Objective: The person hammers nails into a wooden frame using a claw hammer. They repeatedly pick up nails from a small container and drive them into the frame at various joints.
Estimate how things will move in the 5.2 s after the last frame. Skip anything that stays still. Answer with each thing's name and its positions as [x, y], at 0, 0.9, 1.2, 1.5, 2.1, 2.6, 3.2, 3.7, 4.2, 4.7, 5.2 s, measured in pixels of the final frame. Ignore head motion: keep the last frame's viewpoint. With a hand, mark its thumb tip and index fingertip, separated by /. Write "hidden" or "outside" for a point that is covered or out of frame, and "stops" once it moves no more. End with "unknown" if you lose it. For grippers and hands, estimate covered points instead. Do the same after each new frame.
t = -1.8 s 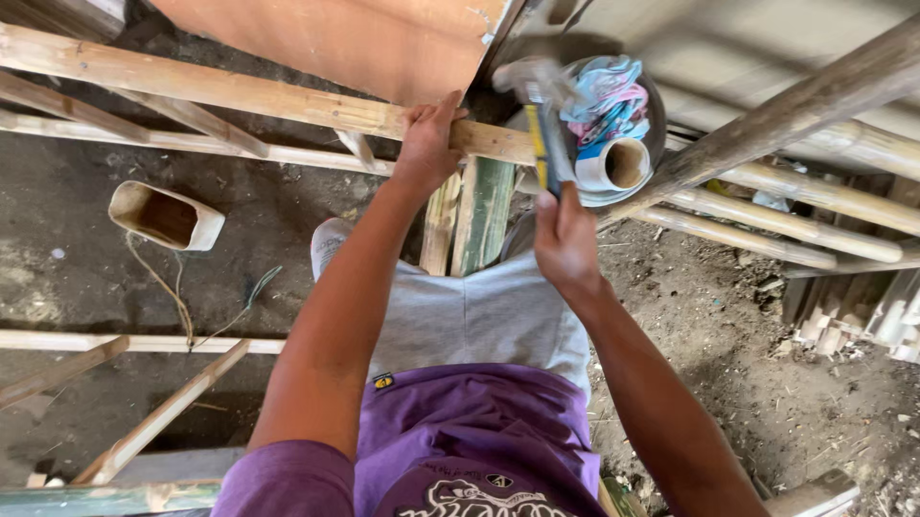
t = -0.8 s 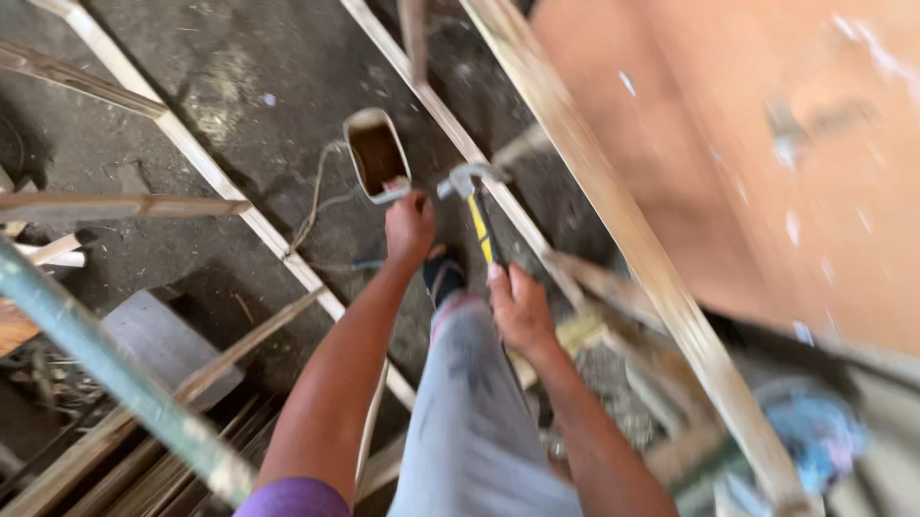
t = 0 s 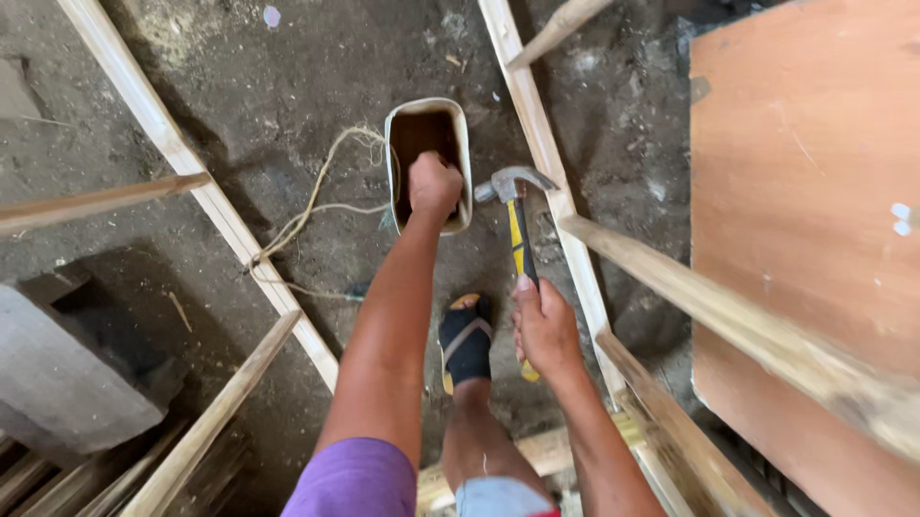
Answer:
claw hammer with yellow and black handle: [520, 251] outside outside outside outside outside outside outside outside outside outside
left hand: [451, 164]/[445, 163] outside outside outside outside outside outside outside outside outside outside
right hand: [525, 277]/[516, 300] outside outside outside outside outside outside outside outside outside outside

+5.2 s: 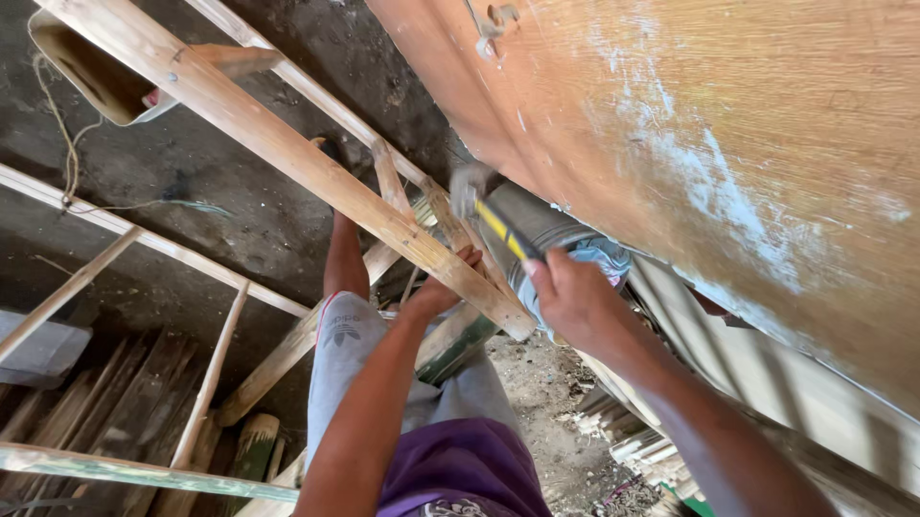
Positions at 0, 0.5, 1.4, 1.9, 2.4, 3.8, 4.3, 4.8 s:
claw hammer with yellow and black handle: [506, 234] [523, 202] [498, 254] [485, 261] outside hidden hidden hidden
left hand: [476, 275]/[479, 249] [476, 280]/[481, 250] [479, 283]/[478, 259] [464, 298]/[472, 287] [1, 274]/[31, 247] unknown
right hand: [533, 276]/[545, 290] [549, 254]/[546, 254] [526, 272]/[544, 280] [496, 295]/[515, 303] outside/[74, 455] unknown

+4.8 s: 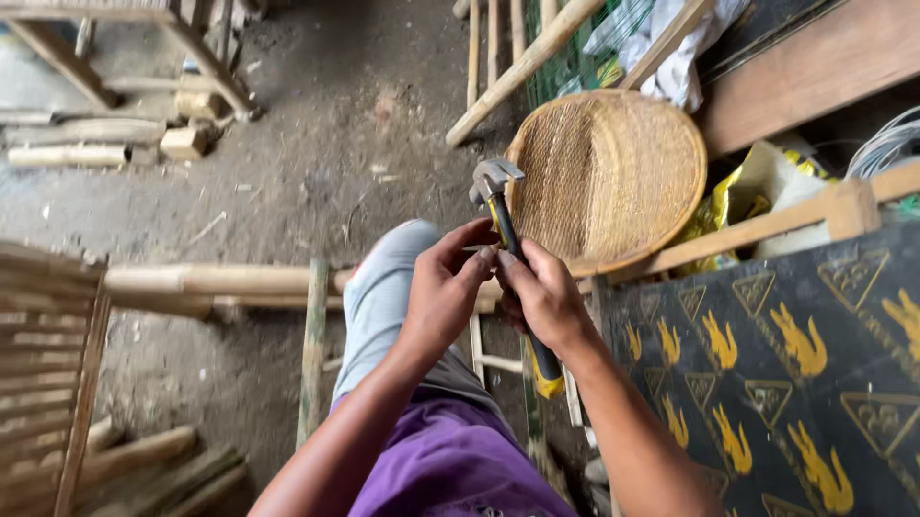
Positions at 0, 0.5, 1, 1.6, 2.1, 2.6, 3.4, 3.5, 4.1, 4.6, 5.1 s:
claw hammer with yellow and black handle: [515, 258] [497, 107] [442, 9] outside outside outside stops
left hand: [487, 253]/[491, 225] [465, 18]/[469, 6] outside outside outside outside outside outside outside outside outside
right hand: [505, 257]/[502, 270] [471, 24]/[465, 29] outside outside outside outside outside outside outside outside outside

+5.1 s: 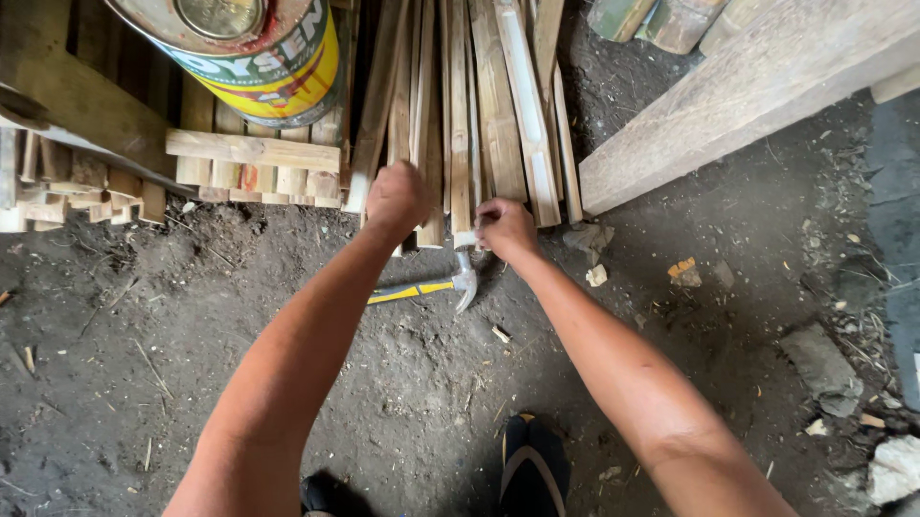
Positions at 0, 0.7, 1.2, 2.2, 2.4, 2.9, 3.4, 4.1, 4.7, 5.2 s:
split bamboo slat: hidden hidden [483, 109] [448, 131] [453, 132] [451, 128] [455, 116] [432, 123] [435, 118] [449, 120]
left hand: [421, 194]/[414, 196] [467, 214]/[476, 217] [483, 163]/[488, 173] [459, 181]/[460, 189] [461, 181]/[463, 188] [460, 177]/[466, 186] [461, 175]/[471, 179] [444, 171]/[444, 176] [442, 171]/[443, 177] [464, 164]/[479, 184]
right hand: [482, 224]/[477, 212] [542, 216]/[565, 197] [495, 224]/[506, 197] [546, 222]/[551, 213] [555, 217]/[569, 184] [516, 229]/[521, 200] [470, 202]/[508, 162] [511, 218]/[506, 208] [481, 222]/[486, 217] [511, 170]/[498, 174]

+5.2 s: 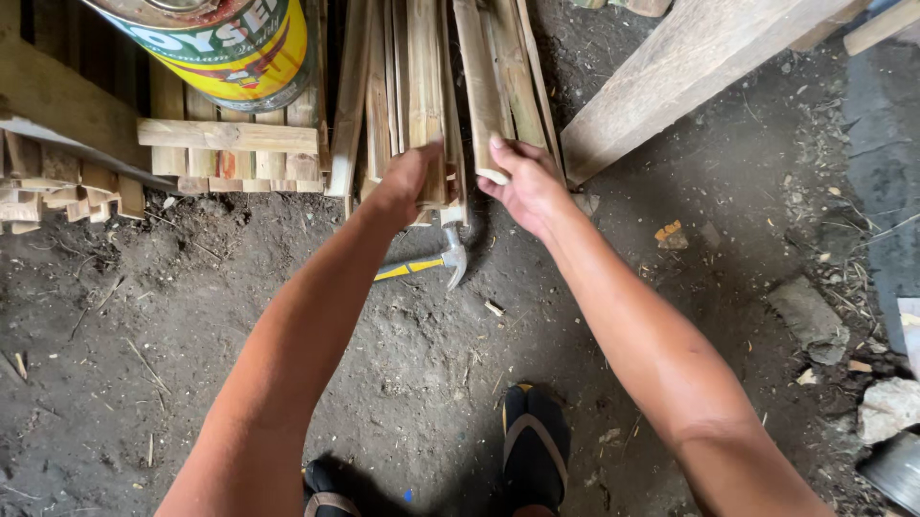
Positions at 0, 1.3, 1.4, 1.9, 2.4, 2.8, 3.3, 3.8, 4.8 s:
claw hammer with yellow and black handle: [402, 267] [567, 229] [650, 247] hidden hidden hidden hidden hidden hidden
split bamboo slat: [424, 93] [527, 77] [596, 83] hidden hidden hidden hidden hidden hidden
left hand: [442, 137]/[459, 157] [524, 159]/[521, 179] [572, 219]/[558, 238] unknown
right hand: [489, 138]/[477, 144] [538, 218]/[544, 228] [600, 215]/[597, 223] unknown

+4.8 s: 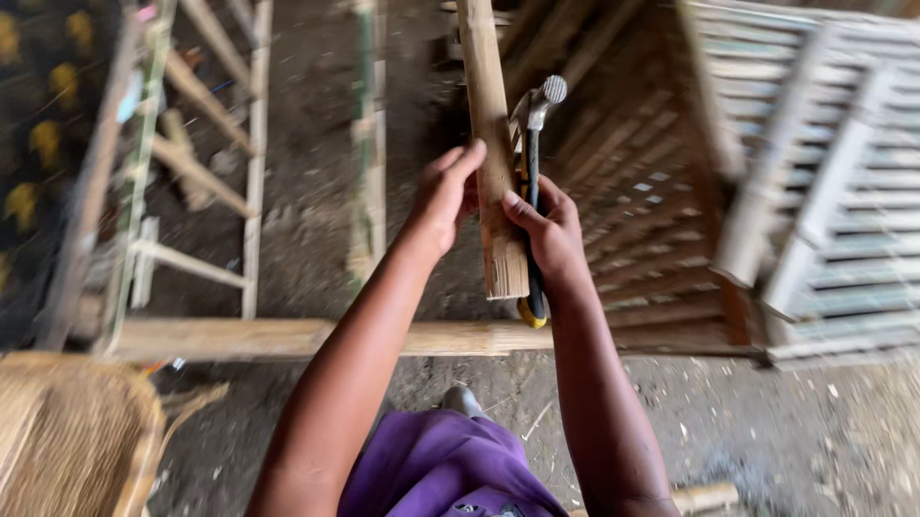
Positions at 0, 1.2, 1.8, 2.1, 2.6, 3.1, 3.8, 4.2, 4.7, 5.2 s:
claw hammer with yellow and black handle: [532, 201] [707, 223] [833, 244] [833, 237] [660, 105] outside outside outside outside outside
split bamboo slat: [776, 151] [776, 151] [782, 154] [775, 178] [644, 38] outside outside outside outside outside
split bamboo slat: [490, 144] [684, 153] [764, 118] [754, 126] [754, 126] hidden hidden hidden hidden hidden
left hand: [478, 146]/[488, 160] [690, 153]/[694, 155] [761, 214]/[749, 168] [778, 201]/[757, 187] [632, 40]/[642, 41] outside outside outside outside outside
right hand: [509, 193]/[506, 181] [702, 196]/[697, 194] [819, 221]/[817, 229] [818, 214]/[810, 221] [635, 76]/[644, 85] outside outside outside outside outside

